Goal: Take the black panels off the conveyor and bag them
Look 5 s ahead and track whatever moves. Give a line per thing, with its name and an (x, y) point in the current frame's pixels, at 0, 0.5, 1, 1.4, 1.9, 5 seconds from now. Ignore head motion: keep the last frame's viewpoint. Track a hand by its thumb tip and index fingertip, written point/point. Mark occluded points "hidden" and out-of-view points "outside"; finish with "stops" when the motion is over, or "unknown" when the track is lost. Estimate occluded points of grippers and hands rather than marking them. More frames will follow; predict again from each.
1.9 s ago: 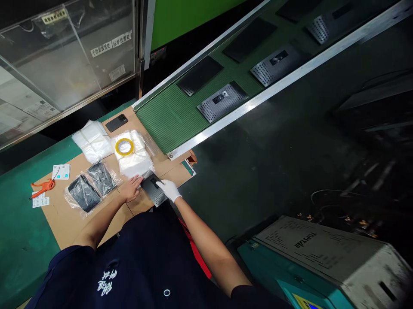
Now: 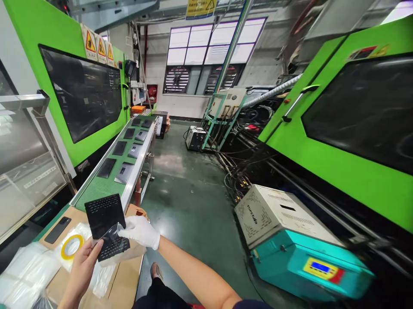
black perforated panel: (107, 226) (102, 224) (107, 222) (108, 222) (109, 241) outside
clear plastic bag: (117, 244) (113, 238) (117, 234) (116, 235) (112, 237) outside
left hand: (104, 241)/(107, 241) (91, 233)/(98, 243) (90, 230)/(99, 233) (89, 227)/(99, 230) (82, 227)/(95, 216) outside
right hand: (117, 235)/(125, 235) (118, 230)/(119, 226) (122, 221)/(125, 219) (122, 215)/(124, 213) (118, 213)/(120, 210) (78, 264)/(80, 264)

